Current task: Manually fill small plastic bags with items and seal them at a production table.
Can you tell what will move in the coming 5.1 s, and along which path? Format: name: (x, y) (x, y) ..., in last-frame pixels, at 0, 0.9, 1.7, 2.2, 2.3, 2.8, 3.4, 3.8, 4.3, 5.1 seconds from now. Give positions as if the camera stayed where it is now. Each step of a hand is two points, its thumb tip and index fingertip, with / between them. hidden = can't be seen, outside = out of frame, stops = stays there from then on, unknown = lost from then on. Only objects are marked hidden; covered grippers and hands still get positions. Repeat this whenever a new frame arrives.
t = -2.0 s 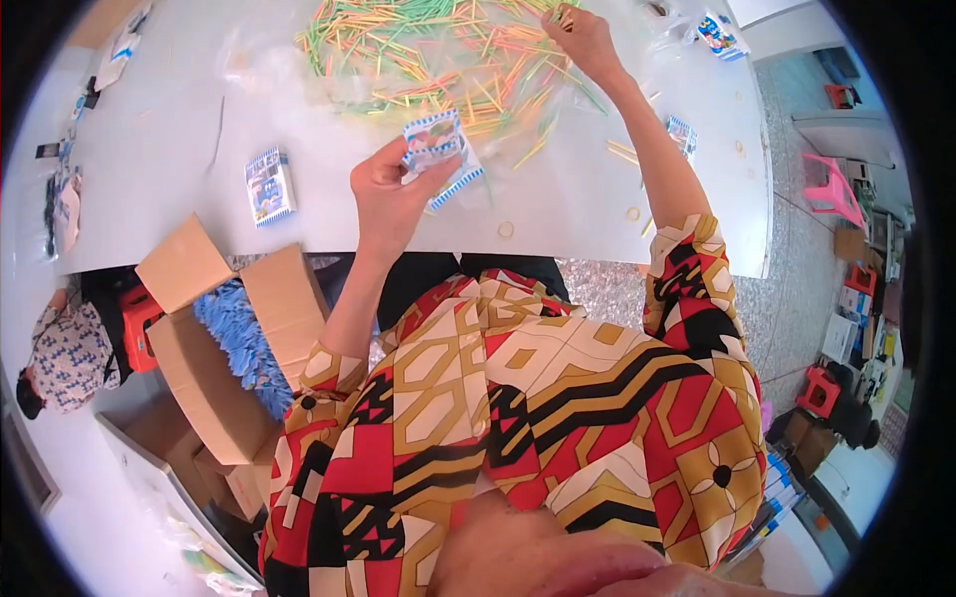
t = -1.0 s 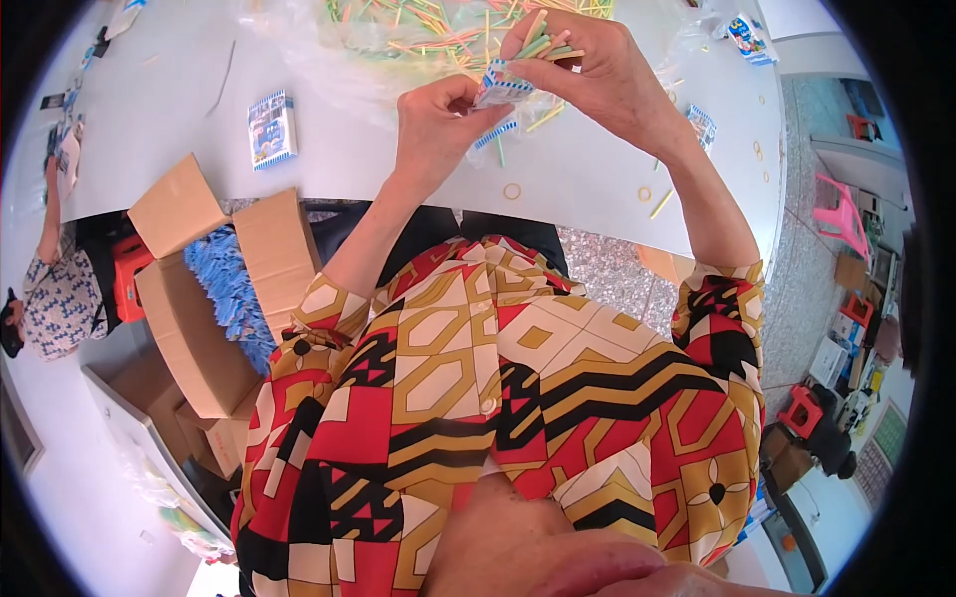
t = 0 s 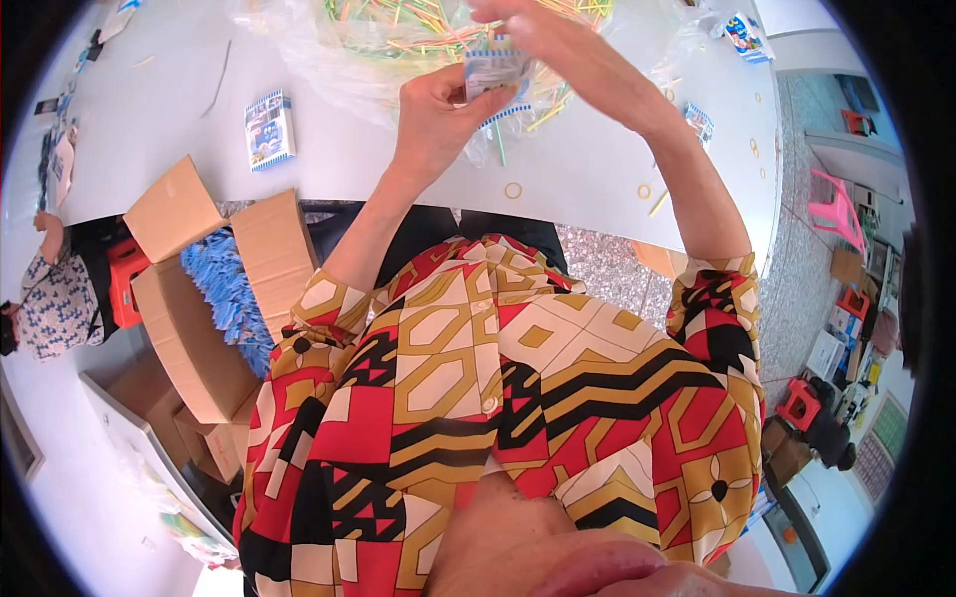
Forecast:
small blue-and-white plastic bag: (496, 78) (637, 107) (697, 152) (691, 148) stops
bunch of empty blue-and-white plastic bags: (270, 130) (270, 130) (270, 130) (270, 130) (270, 130) (265, 132) (355, 102) (422, 103) (442, 128) (439, 116)
handful of colorful candy straws: (496, 72) (639, 113) (698, 155) (692, 151) stops
left hand: (506, 97)/(495, 90) (484, 107)/(493, 86) (241, 137)/(225, 132) (307, 124)/(248, 119) (305, 123)/(246, 118) (286, 126)/(229, 122) (403, 122)/(329, 68) (434, 115)/(384, 61) (450, 107)/(480, 107) (461, 116)/(460, 95)
right hand: (512, 26)/(484, 11) (667, 111)/(662, 99) (715, 149)/(723, 143) (710, 144)/(716, 130) (706, 142)/(710, 127) (681, 126)/(682, 109) (436, 90)/(433, 60) (459, 85)/(453, 74) (466, 96)/(463, 87) (466, 84)/(473, 82)

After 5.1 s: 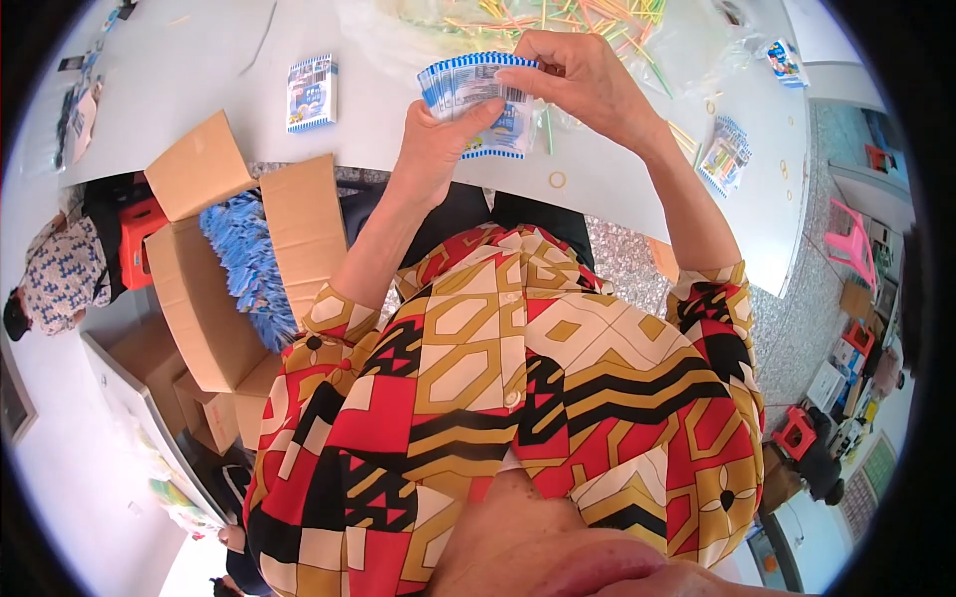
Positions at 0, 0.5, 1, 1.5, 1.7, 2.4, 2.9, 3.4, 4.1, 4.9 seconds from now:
bunch of empty blue-and-white plastic bags: (478, 101) (479, 100) (478, 97) (475, 97) (477, 100) (497, 104) (486, 101) (494, 99) (489, 91) (448, 103)
left hand: (497, 106)/(497, 86) (499, 108)/(506, 84) (504, 113)/(494, 83) (504, 112)/(494, 84) (505, 115)/(496, 89) (519, 133)/(513, 99) (511, 119)/(504, 94) (523, 118)/(518, 95) (518, 110)/(506, 87) (483, 119)/(459, 87)
right hand: (506, 73)/(512, 73) (517, 76)/(508, 67) (537, 90)/(539, 73) (544, 94)/(540, 75) (552, 92)/(546, 71) (542, 114)/(546, 97) (534, 120)/(534, 105) (543, 114)/(540, 97) (594, 74)/(593, 51) (600, 15)/outside

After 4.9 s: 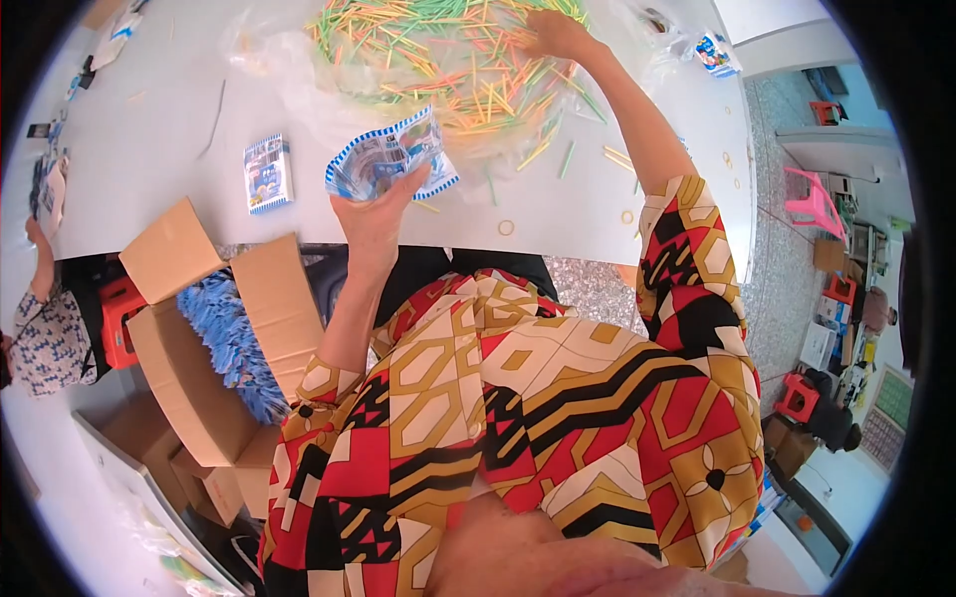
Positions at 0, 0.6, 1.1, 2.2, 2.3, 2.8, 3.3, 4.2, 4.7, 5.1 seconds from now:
small blue-and-white plastic bag: hidden hidden hidden (460, 146) (463, 147) (470, 148) (508, 128) (646, 161) (652, 156) (652, 156)
bunch of empty blue-and-white plastic bags: (390, 158) (392, 159) (397, 158) (426, 140) (429, 140) (424, 140) (438, 134) (446, 149) (458, 150) (453, 155)
handful of colorful candy straws: hidden (522, 37) (567, 40) (494, 114) (491, 113) (475, 116) (511, 130) (645, 163) (647, 154) (647, 154)
left hand: (424, 169)/(400, 142) (427, 170)/(400, 142) (430, 170)/(407, 144) (459, 157)/(449, 141) (463, 157)/(453, 141) (468, 157)/(453, 129) (483, 160)/(468, 124) (469, 155)/(474, 142) (482, 160)/(480, 140) (473, 164)/(470, 145)
right hand: (525, 49)/(529, 25) (517, 37)/(530, 32) (556, 39)/(566, 50) (493, 126)/(478, 116) (492, 126)/(480, 115) (500, 73)/(480, 57) (533, 114)/(519, 107) (663, 147)/(666, 139) (531, 142)/(531, 127) (496, 138)/(501, 129)

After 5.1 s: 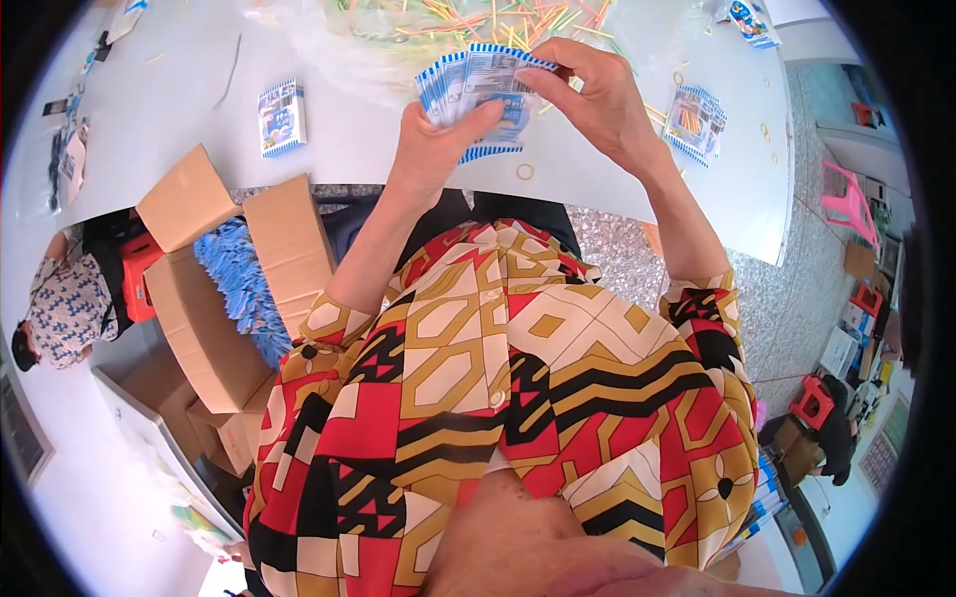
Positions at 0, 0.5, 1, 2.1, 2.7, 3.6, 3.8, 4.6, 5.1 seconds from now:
bunch of empty blue-and-white plastic bags: (475, 99) (473, 93) (463, 98) (467, 109) (461, 98) (466, 112) (467, 106) (441, 107) (433, 109)
left hand: (496, 110)/(494, 89) (501, 114)/(489, 79) (504, 122)/(495, 86) (505, 132)/(498, 98) (493, 120)/(486, 93) (494, 134)/(487, 100) (507, 126)/(498, 98) (485, 125)/(459, 84) (477, 129)/(447, 82)
right hand: (523, 83)/(530, 74) (536, 65)/(540, 36) (538, 86)/(550, 59) (534, 81)/(538, 68) (539, 100)/(524, 89) (512, 132)/(514, 117) (529, 118)/(520, 109) outside outside

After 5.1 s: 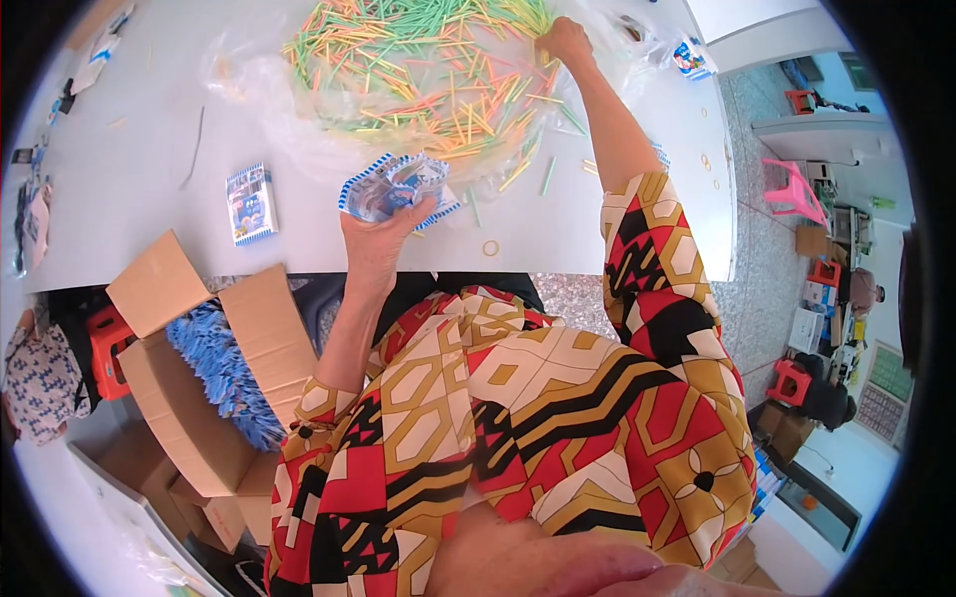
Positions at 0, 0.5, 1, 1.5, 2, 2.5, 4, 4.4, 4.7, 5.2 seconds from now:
small blue-and-white plastic bag: (423, 187) (419, 184) (424, 186) (412, 186) (415, 187) (420, 186) (438, 182) (451, 176) (460, 180) (542, 164)
bunch of empty blue-and-white plastic bags: (390, 190) (388, 190) (388, 192) (380, 194) (382, 194) (378, 190) (404, 173) (406, 170) (415, 175) (404, 179)
handful of colorful candy straws: hidden hidden hidden hidden (535, 13) (540, 32) hidden (450, 160) (457, 165) (538, 172)
left hand: (430, 205)/(400, 163) (428, 205)/(397, 165) (426, 205)/(399, 166) (418, 209)/(392, 169) (422, 208)/(394, 169) (420, 205)/(387, 162) (439, 192)/(430, 172) (451, 195)/(437, 157) (463, 203)/(452, 166) (424, 182)/(414, 157)
right hand: (537, 43)/(555, 37) (536, 49)/(543, 48) (531, 37)/(549, 24) (521, 22)/(530, 13) (531, 23)/(534, 19) (527, 39)/(528, 38) (452, 144)/(439, 124) (479, 156)/(462, 142) (482, 166)/(468, 154) (564, 153)/(561, 140)

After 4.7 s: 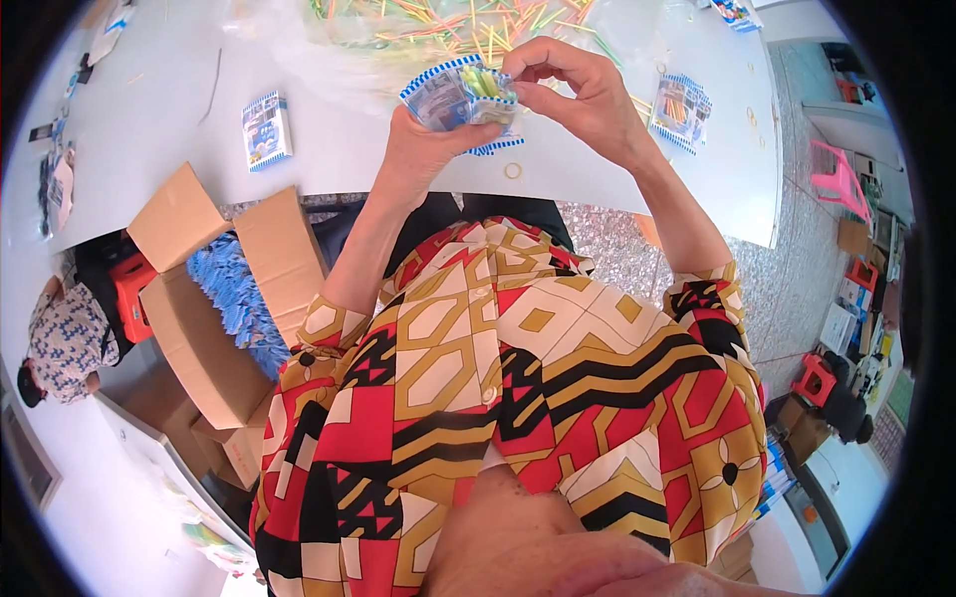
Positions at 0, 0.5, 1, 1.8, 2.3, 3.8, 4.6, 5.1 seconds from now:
small blue-and-white plastic bag: (488, 103) (588, 95) (674, 111) stops
handful of colorful candy straws: (484, 87) (581, 102) (672, 117) stops
left hand: (496, 130)/(486, 90) (453, 105)/(442, 78) (464, 95)/(471, 82) (479, 116)/(475, 95) (465, 114)/(454, 87) (459, 119)/(450, 89) (465, 120)/(454, 91) (450, 123)/(439, 95)
right hand: (519, 91)/(503, 77) (615, 87)/(612, 72) (694, 105)/(698, 97) (483, 80)/(491, 76) (484, 77)/(474, 53) (487, 76)/(484, 37) (504, 91)/(491, 81) (511, 111)/(492, 104)

